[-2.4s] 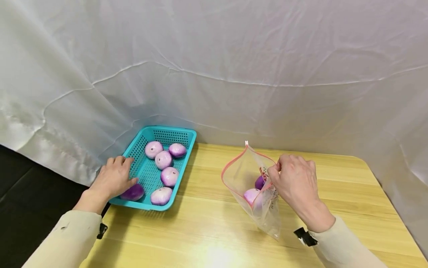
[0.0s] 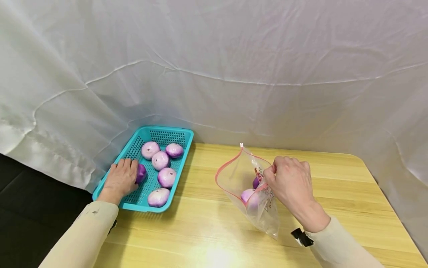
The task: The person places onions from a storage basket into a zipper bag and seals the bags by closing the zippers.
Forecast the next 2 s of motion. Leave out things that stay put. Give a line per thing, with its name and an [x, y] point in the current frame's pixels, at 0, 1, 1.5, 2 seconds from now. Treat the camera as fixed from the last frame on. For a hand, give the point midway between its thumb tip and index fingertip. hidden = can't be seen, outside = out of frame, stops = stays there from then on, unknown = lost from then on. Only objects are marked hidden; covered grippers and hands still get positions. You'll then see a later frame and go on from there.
dark purple onion: [138, 173] [140, 156] [143, 151] [153, 147]
left hand: [138, 174] [139, 158] [142, 153] [151, 150]

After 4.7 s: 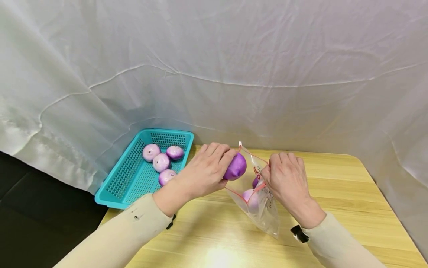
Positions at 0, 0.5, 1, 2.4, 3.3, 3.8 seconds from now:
clear zipper bag with pink seal: [253, 193] [253, 193] [255, 194] [254, 186] [247, 187] [246, 186]
dark purple onion: [234, 166] [236, 174] [249, 206] stops
left hand: [232, 166] [233, 166] [232, 167] [225, 163] [220, 164] [216, 159]
right hand: [275, 169] [274, 170] [277, 168] [292, 169] [278, 171] [275, 170]

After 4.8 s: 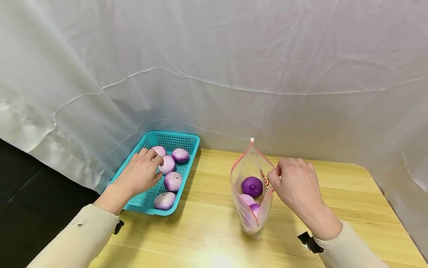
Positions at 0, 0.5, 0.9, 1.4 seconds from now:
left hand: [162, 170] [163, 183] [167, 178] [175, 176]

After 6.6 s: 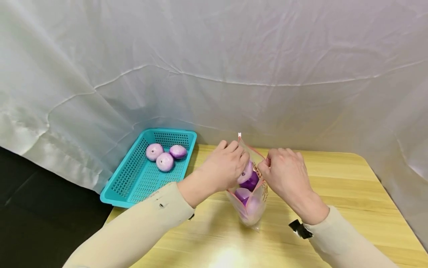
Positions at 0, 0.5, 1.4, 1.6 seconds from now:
left hand: [242, 166] [238, 162] [243, 159] [237, 154]

